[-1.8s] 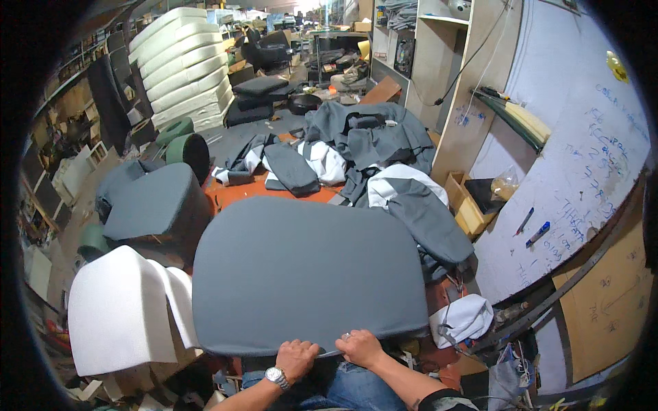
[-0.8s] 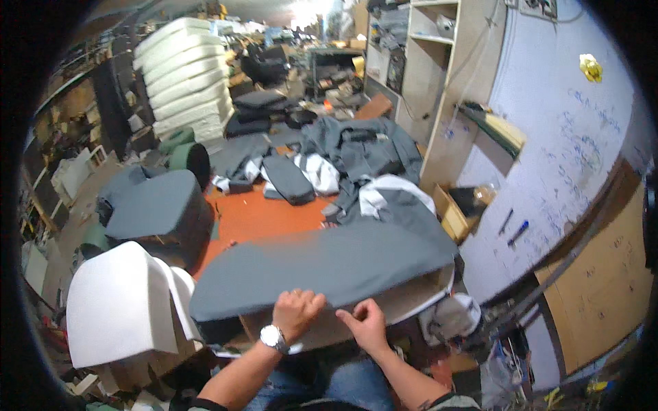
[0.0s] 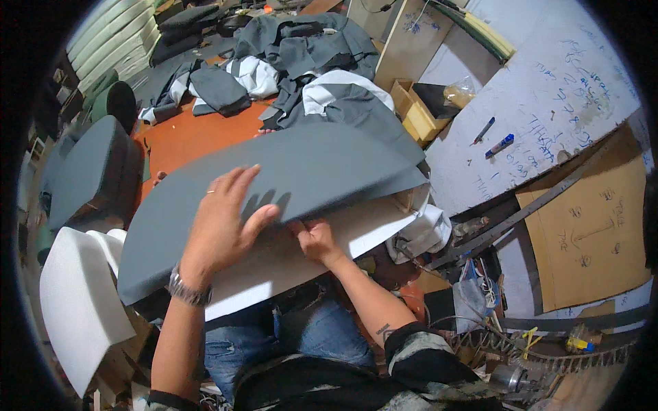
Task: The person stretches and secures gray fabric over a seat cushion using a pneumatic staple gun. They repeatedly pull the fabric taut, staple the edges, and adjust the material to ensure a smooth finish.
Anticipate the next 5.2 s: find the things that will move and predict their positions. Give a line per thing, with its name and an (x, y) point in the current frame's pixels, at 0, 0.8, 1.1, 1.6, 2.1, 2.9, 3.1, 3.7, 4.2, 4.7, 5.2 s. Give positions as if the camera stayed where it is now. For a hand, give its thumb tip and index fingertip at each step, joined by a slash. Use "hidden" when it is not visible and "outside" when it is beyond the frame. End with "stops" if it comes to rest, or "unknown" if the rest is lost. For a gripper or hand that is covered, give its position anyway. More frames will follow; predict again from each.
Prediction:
gray upholstered seat cushion: (276, 206) (277, 194) (277, 175) (273, 159) (270, 165) (260, 167) (256, 160) (246, 167) (247, 173) (245, 182) (264, 205)
yellow pneumatic staple gun: hidden (368, 279) (368, 279) (368, 279) (368, 279) (368, 279) (368, 279) (367, 278) (388, 216) (292, 235) (391, 307)
white fabric cover: (422, 232) (422, 232) (422, 232) (416, 234) (443, 220) (447, 123) (425, 58) (352, 85) stops
left hand: (276, 217)/(259, 182) (261, 194)/(267, 168) (249, 158)/(254, 135) (243, 142)/(246, 123) (246, 147)/(250, 127) (257, 166)/(256, 152) (258, 159)/(255, 146) (252, 143)/(248, 139) (259, 158)/(258, 150) (268, 184)/(271, 159) (256, 252)/(263, 227)
right hand: (291, 225)/(289, 227) (366, 285)/(378, 277) (377, 290)/(378, 282) (409, 227)/(419, 223) (459, 223)/(455, 212) (488, 76)/(483, 76) (451, 121)/(450, 114) (365, 289)/(378, 276) (408, 216)/(378, 223) (321, 220)/(306, 246) (389, 307)/(394, 308)

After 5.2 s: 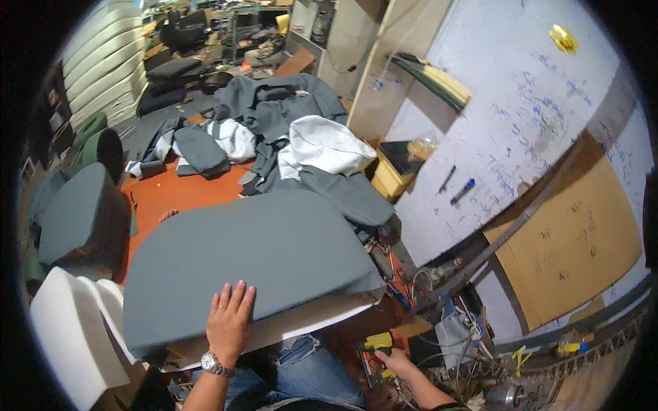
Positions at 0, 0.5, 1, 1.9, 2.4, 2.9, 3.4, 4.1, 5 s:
yellow pneumatic staple gun: (376, 353) (400, 365) (400, 365) (400, 365) (380, 358) (371, 355) (372, 358) (375, 327) (376, 339)
left hand: (245, 312)/(250, 289) (335, 288)/(345, 258) (349, 280)/(361, 259) (320, 291)/(337, 270) (365, 289)/(349, 253) (354, 277)/(354, 257) (357, 277)/(355, 256) (357, 277)/(356, 256) (318, 319)/(312, 276)
right hand: (375, 353)/(381, 354) (376, 284)/(386, 267) (378, 283)/(384, 278) (360, 278)/(355, 296) (357, 290)/(344, 288) (373, 349)/(379, 335) (374, 357)/(378, 356) (378, 320)/(367, 331) (383, 326)/(370, 341)

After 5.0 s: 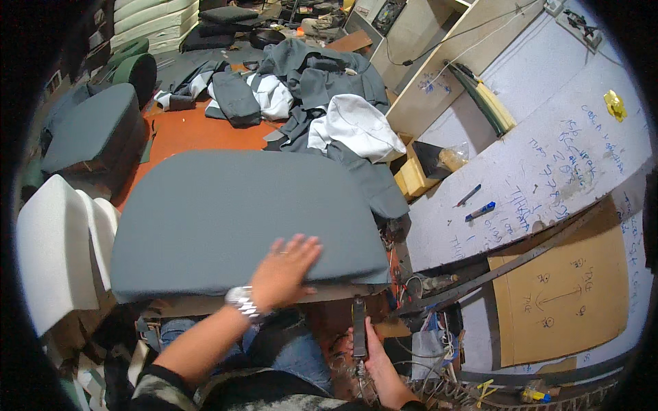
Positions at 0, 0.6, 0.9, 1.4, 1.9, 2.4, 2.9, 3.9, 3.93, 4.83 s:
yellow pneumatic staple gun: (359, 329) (352, 285) (228, 233) (234, 234) (223, 238) (230, 237) (230, 234) (222, 243) stops
left hand: (309, 292)/(317, 247) (132, 331)/(123, 326) (167, 366)/(169, 366) (170, 357)/(164, 356) (177, 365)/(170, 361) (169, 365)/(166, 358) (171, 359)/(164, 359) (158, 360)/(162, 361) stops
right hand: (367, 318)/(350, 330) (401, 256)/(361, 246) (298, 202)/(269, 208) (310, 199)/(274, 210) (303, 200)/(267, 212) stops

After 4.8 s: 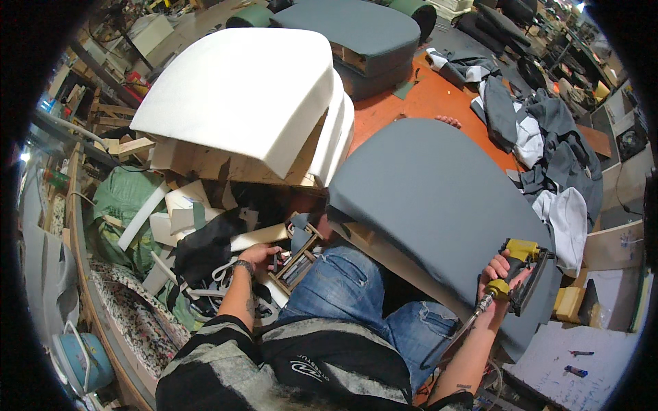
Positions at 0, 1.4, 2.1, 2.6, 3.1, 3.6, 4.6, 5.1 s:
yellow pneumatic staple gun: (520, 271) (479, 253) (490, 263) (491, 259) (485, 256) stops
staple strips: (276, 259) hidden hidden (446, 265) (450, 273) (490, 257) hidden hidden
left hand: (279, 247)/(282, 252) (464, 268)/(446, 286) (433, 319)/(418, 323) (454, 239)/(461, 251) (475, 247)/(471, 245) (498, 262)/(492, 262) (480, 273)/(490, 258) (488, 281)/(487, 267)
right hand: (532, 267)/(510, 251) (496, 255)/(476, 248) (513, 263)/(486, 247) (514, 258)/(484, 245) (508, 255)/(481, 246) stops

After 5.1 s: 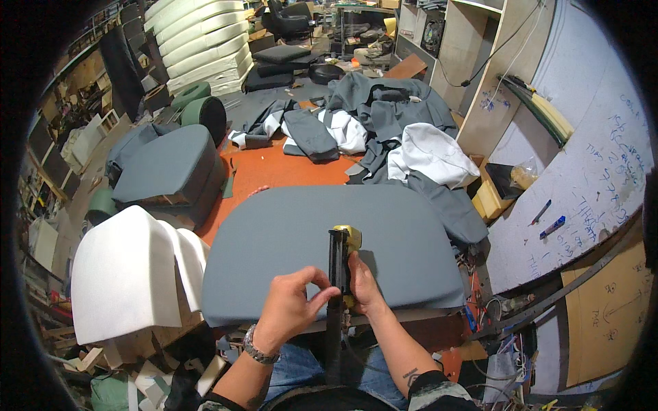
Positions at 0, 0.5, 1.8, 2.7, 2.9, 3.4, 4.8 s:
yellow pneumatic staple gun: (340, 267) (342, 266) (345, 266) (343, 267) (344, 267) (366, 262) (355, 300)
staple strips: hidden hidden (294, 283) (336, 259) hidden hidden hidden
left hand: (335, 291)/(323, 284) (338, 291)/(333, 275) (286, 268)/(299, 265) (338, 257)/(332, 251) (314, 261)/(310, 249) (218, 380)/(220, 377) (360, 267)/(364, 260)
right hand: (356, 251)/(338, 264) (358, 251)/(337, 261) (361, 249)/(340, 263) (358, 251)/(336, 258) (358, 251)/(337, 260) (376, 244)/(352, 253) (354, 353)/(357, 323)

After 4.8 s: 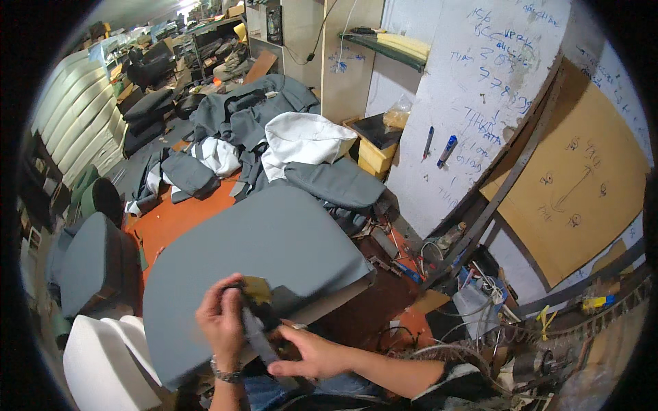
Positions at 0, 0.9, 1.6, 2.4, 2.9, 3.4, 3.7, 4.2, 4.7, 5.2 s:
yellow pneumatic staple gun: (257, 319) hidden (374, 344) (374, 344) (382, 334) (381, 313) (378, 309) (380, 303) (384, 343) hidden
left hand: (234, 291)/(237, 282) (334, 289)/(334, 254) (334, 282)/(345, 258) (344, 268)/(340, 245) (346, 267)/(340, 246) (346, 266)/(341, 246) (347, 265)/(342, 245) (351, 271)/(343, 247) (211, 362)/(201, 335) (192, 349)/(184, 319)
right hand: (273, 369)/(271, 338) (358, 322)/(360, 318) (358, 267)/(356, 280) (361, 298)/(358, 302) (375, 342)/(385, 329) (391, 300)/(370, 314) (383, 299)/(370, 314) (388, 290)/(375, 312) (374, 340)/(383, 338) (309, 244)/(299, 255)

